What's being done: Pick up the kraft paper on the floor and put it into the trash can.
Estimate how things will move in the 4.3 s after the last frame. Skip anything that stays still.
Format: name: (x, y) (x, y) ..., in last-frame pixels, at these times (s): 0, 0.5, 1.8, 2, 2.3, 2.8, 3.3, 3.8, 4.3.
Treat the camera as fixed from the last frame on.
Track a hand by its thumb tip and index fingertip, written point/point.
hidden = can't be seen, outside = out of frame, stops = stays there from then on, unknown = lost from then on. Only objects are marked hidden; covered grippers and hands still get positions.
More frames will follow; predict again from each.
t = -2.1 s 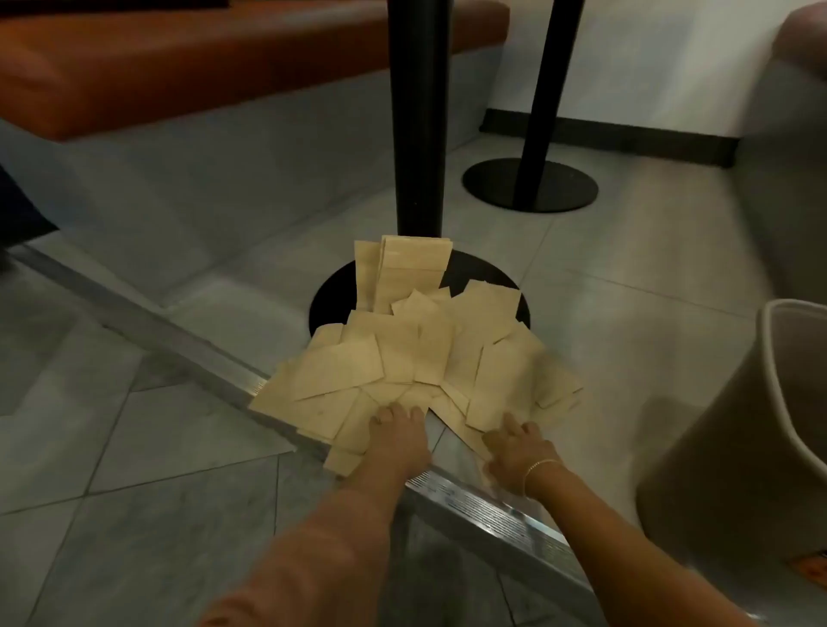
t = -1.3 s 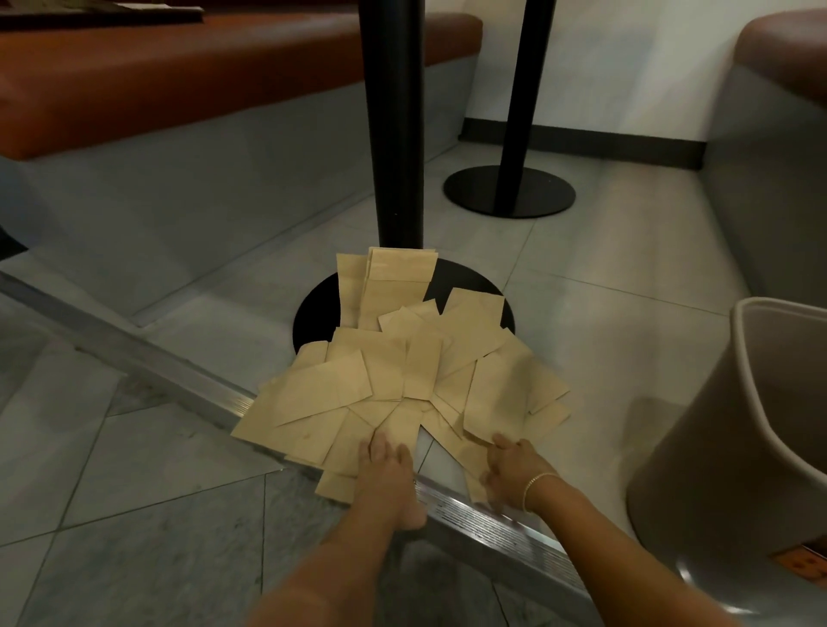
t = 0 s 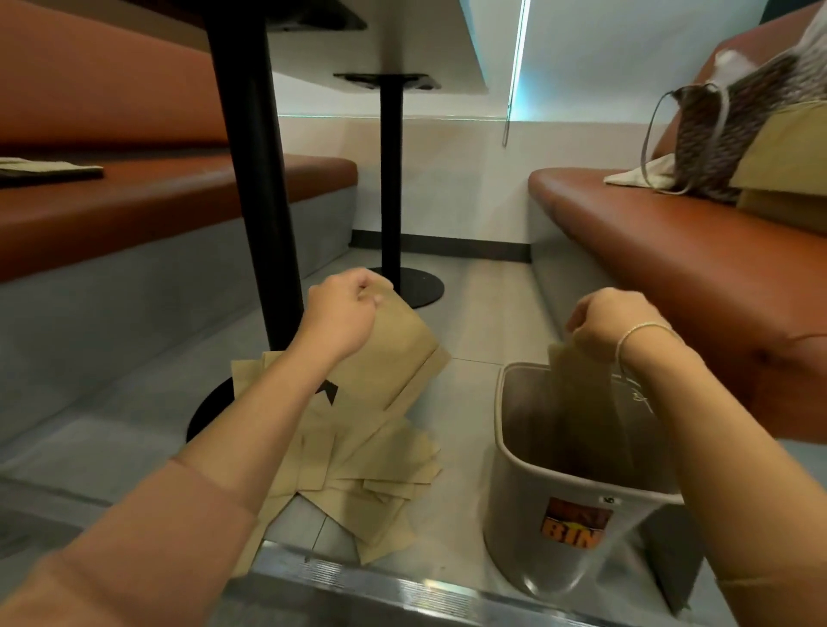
kraft paper bag: (392, 356) (510, 310) (605, 454) stops
kraft paper bag: (287, 376) (287, 376) (287, 376) (294, 377) (294, 356) (393, 346) (595, 324) (562, 465) hidden
kraft paper bag: hidden hidden hidden hidden hidden (348, 339) (418, 299) (517, 344) (562, 419)
left hand: (373, 285)/(392, 282) (482, 248)/(491, 233) (265, 362)/(265, 333) (269, 362)/(277, 355) (269, 332)/(270, 332) (359, 284)/(350, 285) (394, 242)/(379, 249) (487, 278)/(479, 267) (402, 384)/(398, 372)
right hand: (574, 333)/(571, 321) (529, 276)/(510, 265) (371, 408)/(370, 400) (372, 410)/(370, 403) (365, 396)/(364, 381) (414, 295)/(424, 254) (620, 247)/(615, 224) (536, 271)/(511, 256) (556, 349)/(559, 334)

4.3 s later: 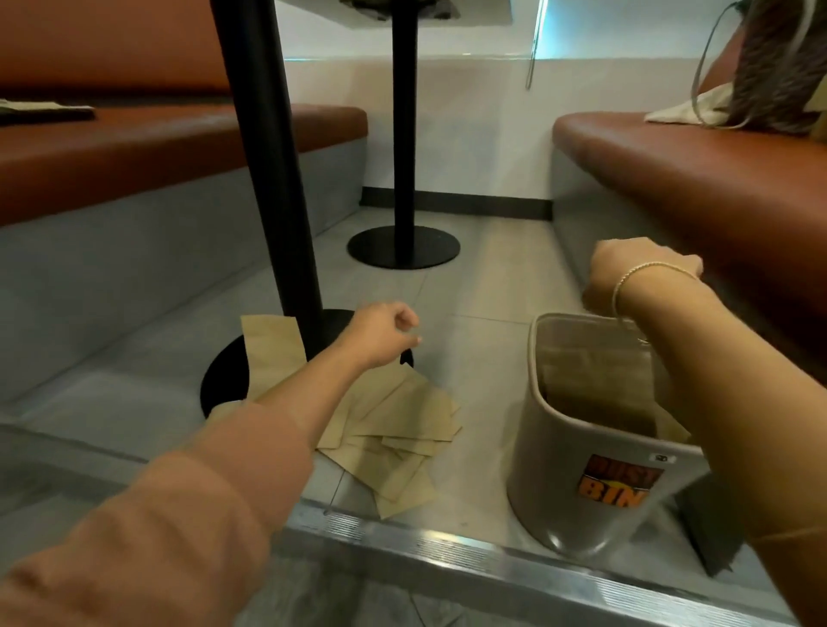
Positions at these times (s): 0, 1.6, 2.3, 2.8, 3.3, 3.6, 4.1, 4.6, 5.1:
kraft paper bag: (597, 375) hidden (587, 410) (587, 410) hidden hidden hidden hidden hidden
kraft paper bag: (411, 410) (391, 407) (411, 361) (638, 245) (639, 417) hidden hidden hidden hidden
kraft paper bag: hidden (328, 419) (341, 393) (423, 277) (533, 271) (638, 262) hidden hidden hidden
left hand: (422, 336)/(417, 324) (305, 443)/(301, 448) (324, 382)/(327, 384) (387, 248)/(398, 250) (528, 218)/(535, 218) (504, 248)/(494, 226) (382, 398)/(387, 399) (340, 444)/(333, 425) (356, 425)/(335, 416)
right hand: (599, 294)/(602, 279) (415, 425)/(413, 434) (444, 324)/(440, 325) (710, 159)/(677, 136) (555, 233)/(535, 209) (662, 187)/(632, 179) (499, 300)/(492, 294) (418, 447)/(421, 426) (391, 451)/(404, 423)

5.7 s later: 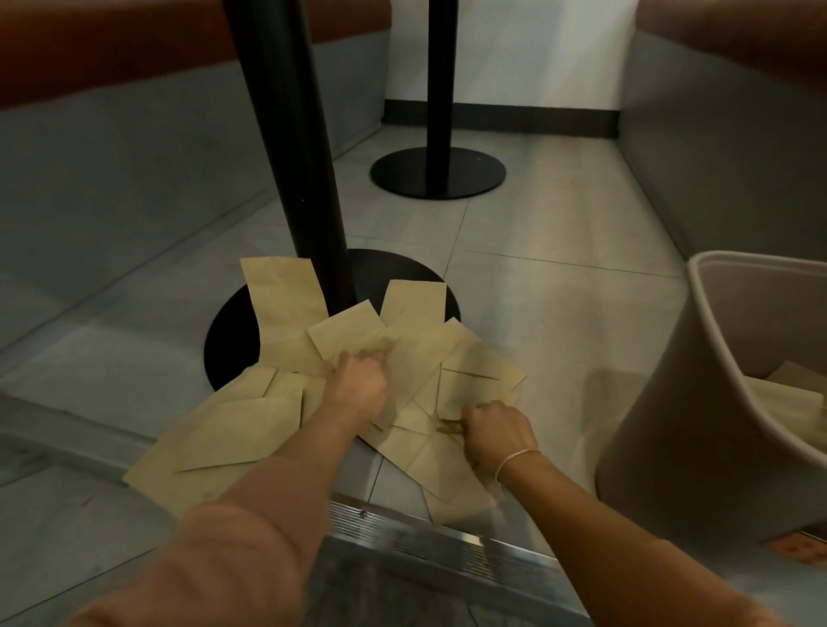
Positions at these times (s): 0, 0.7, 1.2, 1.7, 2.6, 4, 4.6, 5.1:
kraft paper bag: (467, 397) (619, 213) outside hidden hidden hidden hidden hidden
kraft paper bag: (375, 368) (465, 259) (745, 150) outside hidden hidden hidden hidden
kraft paper bag: hidden (474, 387) (474, 387) (474, 387) (474, 387) (455, 389) (498, 320) outside
kraft paper bag: (420, 352) (420, 352) (420, 352) (420, 352) (420, 352) (408, 345) (429, 288) (563, 101)
left hand: (378, 359)/(376, 358) (421, 189)/(435, 214) outside/(689, 24) outside (439, 270)/(436, 266) (392, 396)/(379, 366) (380, 278)/(394, 280) (500, 60)/(531, 39)
right hand: (477, 426)/(470, 420) (733, 109)/(680, 117) outside outside (496, 273)/(504, 270) (443, 414)/(481, 385) (516, 284)/(513, 275) outside

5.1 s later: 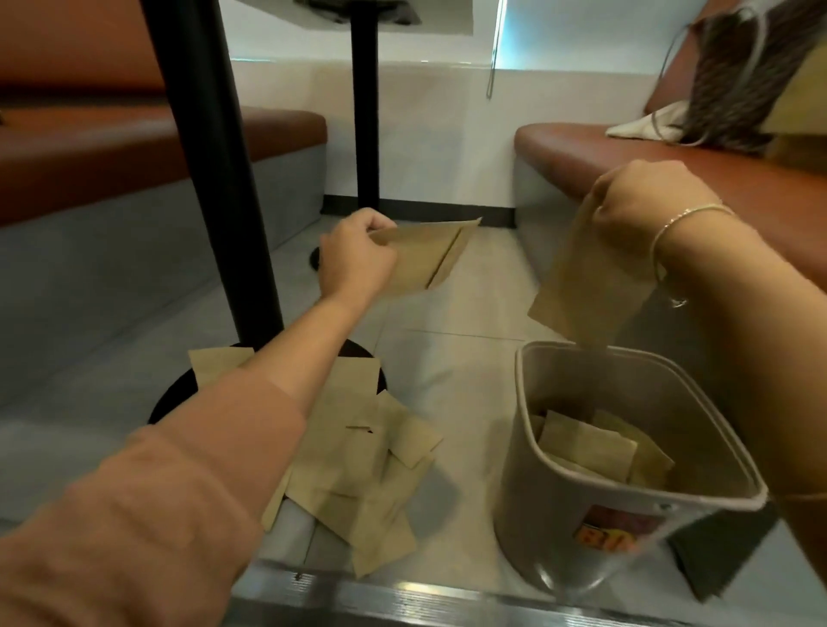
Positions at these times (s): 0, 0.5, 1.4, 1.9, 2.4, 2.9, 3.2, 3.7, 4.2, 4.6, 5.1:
kraft paper bag: (594, 278) (607, 472) hidden hidden hidden hidden hidden hidden hidden hidden hidden
kraft paper bag: (424, 256) (548, 278) hidden hidden hidden hidden hidden hidden hidden hidden hidden
kraft paper bag: (220, 363) (220, 363) (220, 363) (240, 380) (242, 382) (347, 352) (388, 384) (379, 403) (443, 287) (666, 322) (632, 460)
kraft paper bag: hidden hidden hidden (317, 438) (317, 438) (317, 438) (317, 438) (326, 436) (337, 303) (479, 214) (616, 313)
left hand: (379, 240)/(396, 228) (525, 234)/(533, 218) (344, 365)/(337, 342) (227, 369)/(222, 337) (249, 330)/(248, 333) (344, 312)/(342, 315) (317, 442)/(295, 424) (308, 422)/(293, 411) (325, 277)/(320, 273) (427, 186)/(420, 173) (603, 250)/(599, 229)
right hand: (595, 212)/(590, 201) (563, 265)/(570, 176) (428, 350)/(437, 326) (371, 441)/(373, 417) (363, 431)/(367, 398) (385, 347)/(384, 341) (422, 372)/(411, 368) (409, 393)/(399, 387) (491, 277)/(479, 279) (683, 312)/(668, 320) (612, 247)/(619, 205)

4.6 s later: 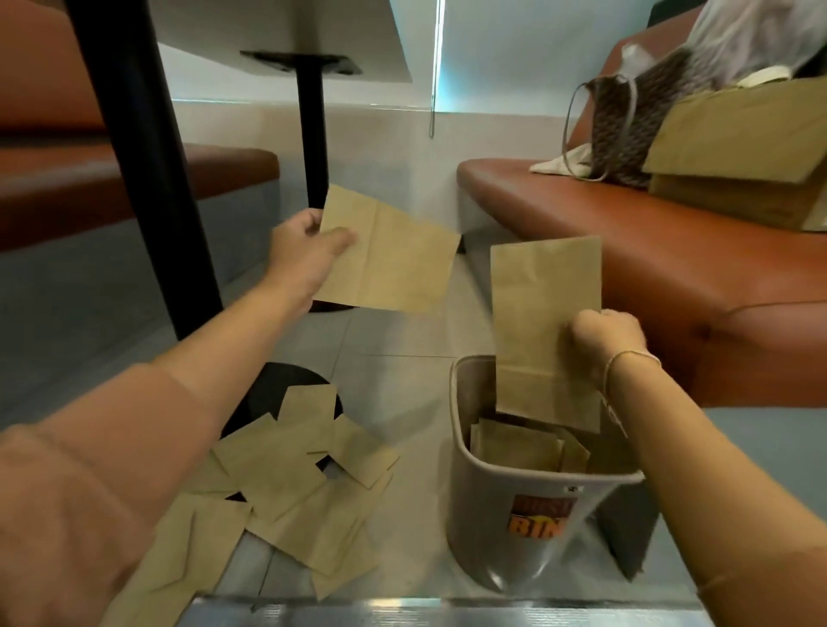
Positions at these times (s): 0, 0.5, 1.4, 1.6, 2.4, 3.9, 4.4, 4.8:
kraft paper bag: (547, 331) (529, 447) hidden hidden hidden hidden hidden hidden
kraft paper bag: (388, 252) (508, 326) (510, 412) stops
kraft paper bag: (362, 450) (362, 450) (362, 450) (362, 450) (359, 448) (449, 291) hidden hidden
kraft paper bag: (267, 465) (267, 465) (267, 465) (267, 465) (249, 420) (276, 325) (471, 309) (528, 390)
left hand: (354, 227)/(348, 216) (496, 276)/(491, 259) (292, 464)/(284, 440) (305, 498)/(284, 449) (294, 497)/(287, 461) (275, 295)/(283, 289) (475, 256)/(478, 248) (448, 315)/(433, 286)
right hand: (574, 322)/(566, 330) (502, 273)/(507, 240) (356, 401)/(351, 392) (360, 453)/(364, 447) (363, 469)/(392, 454) (478, 248)/(474, 233) (494, 271)/(486, 202) (557, 333)/(536, 321)

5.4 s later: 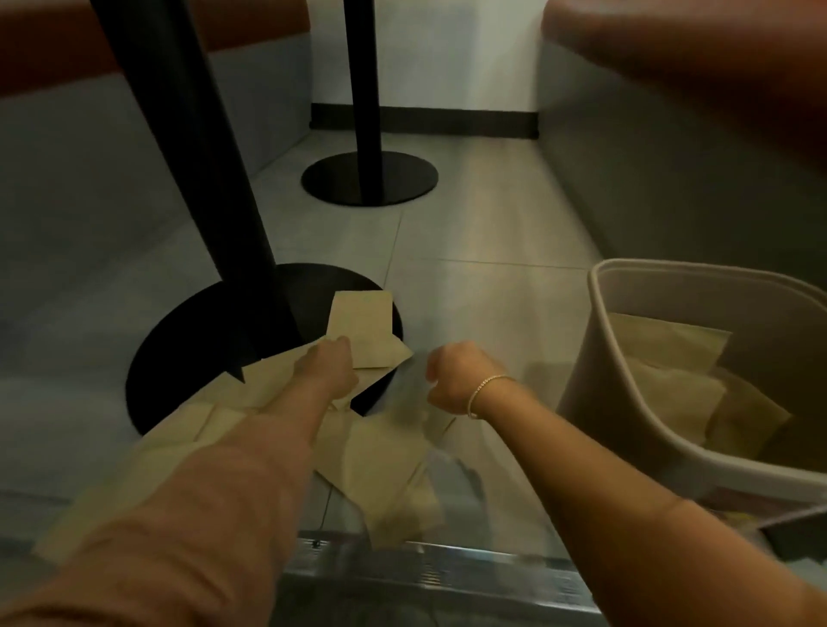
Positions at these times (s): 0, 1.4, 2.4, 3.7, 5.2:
kraft paper bag: (362, 326) (431, 329) (687, 91) hidden hidden
kraft paper bag: (375, 368) (353, 358) (415, 141) hidden hidden
kraft paper bag: (368, 462) (368, 462) (368, 462) (368, 462) (386, 454)
left hand: (350, 371)/(343, 350) (357, 382)/(310, 349) (348, 124)/(339, 116) (391, 396)/(390, 358) (415, 451)/(396, 423)
right hand: (435, 383)/(428, 373) (463, 350)/(459, 333) outside (440, 404)/(427, 374) (433, 397)/(428, 400)

